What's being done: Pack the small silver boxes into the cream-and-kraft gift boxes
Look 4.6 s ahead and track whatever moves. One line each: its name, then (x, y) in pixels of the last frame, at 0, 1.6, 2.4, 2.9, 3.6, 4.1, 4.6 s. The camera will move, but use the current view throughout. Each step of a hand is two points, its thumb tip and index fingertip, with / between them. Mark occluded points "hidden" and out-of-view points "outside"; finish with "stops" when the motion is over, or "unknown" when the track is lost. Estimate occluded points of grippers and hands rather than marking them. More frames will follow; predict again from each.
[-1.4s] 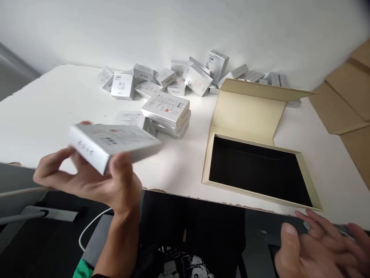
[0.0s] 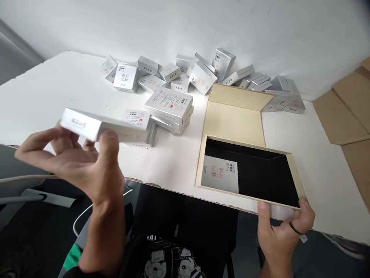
cream-and-kraft gift box: (246, 158) (236, 153) (240, 154) (241, 141) (242, 146) (243, 156) (243, 148)
small silver box: (104, 127) (242, 173) stops
small silver box: (136, 119) (136, 119) (197, 149) (255, 177) (256, 167) (272, 151) (258, 170)

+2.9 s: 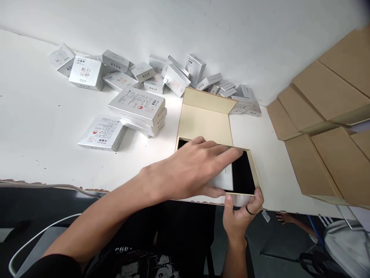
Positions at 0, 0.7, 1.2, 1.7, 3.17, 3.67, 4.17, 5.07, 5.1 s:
cream-and-kraft gift box: (213, 143) (214, 147) (215, 156) (215, 148) (211, 146) (214, 144) (215, 142) (211, 148) (211, 148)
small silver box: (221, 175) (215, 167) (227, 151) (223, 168) (227, 172) (233, 163) (247, 169) (229, 178) (228, 178)
left hand: (225, 193)/(239, 157) (197, 160)/(183, 145) (232, 159)/(210, 131) (232, 190)/(228, 130) (240, 183)/(234, 154) (248, 178)/(233, 154) (236, 187)/(247, 163) (215, 194)/(217, 158) (215, 194)/(217, 158)
right hand: (225, 194)/(257, 188) (226, 195)/(256, 187) (224, 195)/(258, 187) (225, 194)/(257, 188) (227, 191)/(255, 186) (226, 189)/(249, 185) (227, 189)/(251, 186) (220, 197)/(219, 172) (220, 196)/(218, 172)

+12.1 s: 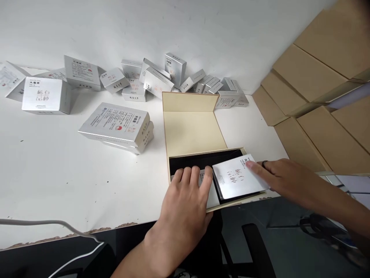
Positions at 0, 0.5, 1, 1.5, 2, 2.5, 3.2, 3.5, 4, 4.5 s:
cream-and-kraft gift box: (202, 154) (202, 154) (202, 154) (202, 154) (202, 154) (202, 154) (202, 154) (207, 157) (209, 166) (215, 186)
small silver box: (199, 188) (199, 189) (199, 189) (199, 188) (198, 190) (196, 191) (191, 192) (190, 194) (190, 194) hidden
small silver box: hidden (230, 181) (231, 184) (231, 184) (230, 185) (230, 186) (237, 188) (237, 188) (237, 188) hidden
left hand: (206, 204)/(208, 168) (207, 205)/(208, 169) (205, 202)/(206, 170) (206, 202)/(208, 170) (210, 206)/(209, 173) (211, 211)/(212, 183) (218, 217)/(218, 180) (241, 264)/(235, 240) (220, 276)/outside (170, 230)/(175, 229)

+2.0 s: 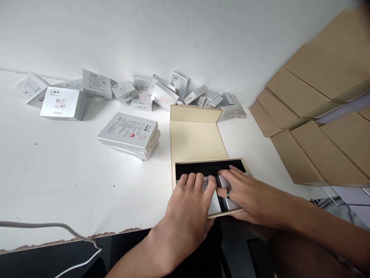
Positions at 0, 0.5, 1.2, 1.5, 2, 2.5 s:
cream-and-kraft gift box: (205, 162) (205, 162) (205, 162) (209, 165) (212, 172) (218, 190)
left hand: (212, 213)/(211, 179) (213, 217)/(214, 190) (220, 223)/(220, 186) (244, 266)/(237, 242) (225, 272)/outside (176, 232)/(183, 229)
right hand: (229, 210)/(215, 193) (230, 208)/(225, 200) (243, 226)/(223, 183) (212, 123)/(210, 110) (256, 132)/(242, 132) (233, 231)/(227, 232)

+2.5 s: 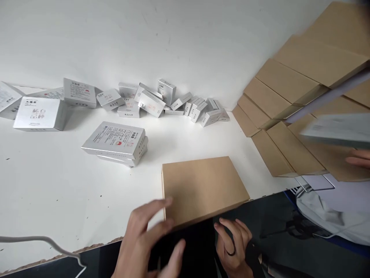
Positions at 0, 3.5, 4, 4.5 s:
small silver box: hidden (220, 121) (218, 118) (214, 134)

